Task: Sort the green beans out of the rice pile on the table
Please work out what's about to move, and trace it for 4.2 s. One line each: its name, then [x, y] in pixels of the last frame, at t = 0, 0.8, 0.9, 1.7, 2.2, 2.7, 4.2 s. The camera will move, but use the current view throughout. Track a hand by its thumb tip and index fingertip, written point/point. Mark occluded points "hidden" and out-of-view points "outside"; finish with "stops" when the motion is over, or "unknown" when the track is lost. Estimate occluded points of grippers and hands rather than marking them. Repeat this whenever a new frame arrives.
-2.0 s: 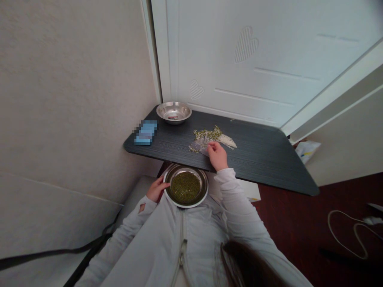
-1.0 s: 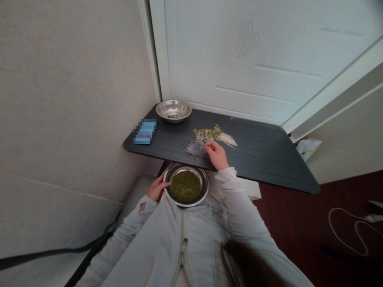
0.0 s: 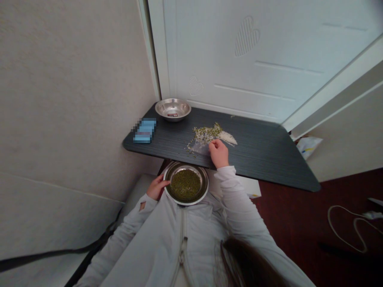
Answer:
right hand: [211, 145]/[210, 147] [210, 145]/[209, 147] [210, 145]/[208, 147] [209, 145]/[207, 145] [209, 145]/[207, 145] [207, 146]/[205, 145] [205, 144]/[202, 140]

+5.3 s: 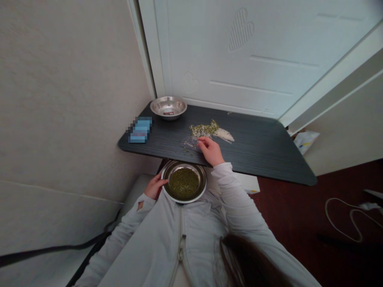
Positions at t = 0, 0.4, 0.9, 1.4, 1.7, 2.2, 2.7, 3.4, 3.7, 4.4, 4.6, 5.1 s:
clear plastic scraper: [193, 143] [192, 144] [192, 143] [188, 152] [187, 153] [186, 154] [188, 145] [180, 153] [187, 140] [199, 129] [198, 131] [195, 132]
right hand: [200, 143]/[197, 140] [199, 144]/[197, 141] [200, 144]/[198, 142] [196, 150]/[195, 149] [196, 152]/[195, 152] [196, 153]/[195, 153] [196, 145]/[195, 144] [188, 151]/[188, 151] [196, 141]/[194, 141] [209, 129]/[207, 128] [206, 128]/[204, 128] [204, 130]/[202, 129]

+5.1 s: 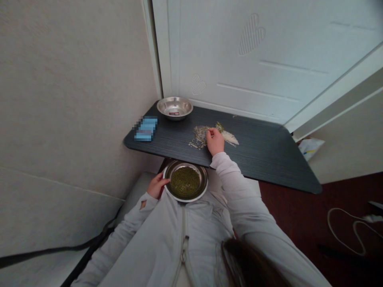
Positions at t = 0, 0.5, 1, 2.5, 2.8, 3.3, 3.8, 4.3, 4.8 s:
clear plastic scraper: [200, 133] [195, 134] [192, 138] [200, 151] [199, 151] [197, 153] [201, 148] [207, 145] [207, 144]
right hand: [209, 132]/[207, 131] [204, 134]/[201, 133] [201, 139]/[197, 136] [209, 151]/[206, 150] [209, 152]/[206, 151] [205, 155]/[202, 153] [211, 150]/[209, 147] [217, 147]/[215, 144] [217, 146]/[214, 143]

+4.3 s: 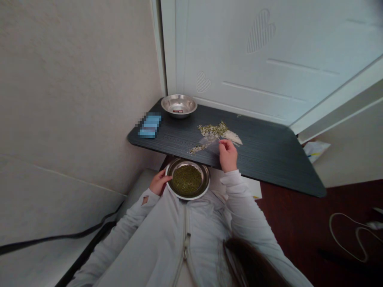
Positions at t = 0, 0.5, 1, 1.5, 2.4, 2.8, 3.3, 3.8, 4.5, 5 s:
clear plastic scraper: [210, 143] [210, 142] [205, 146] [203, 147] stops
right hand: [221, 146]/[219, 143] [220, 145]/[218, 142] [215, 146]/[211, 144] [213, 147]/[209, 143] [213, 147]/[209, 144] [213, 147]/[209, 144] [212, 147]/[209, 144] [213, 147]/[209, 144] [212, 148]/[208, 145] [213, 149]/[209, 147]

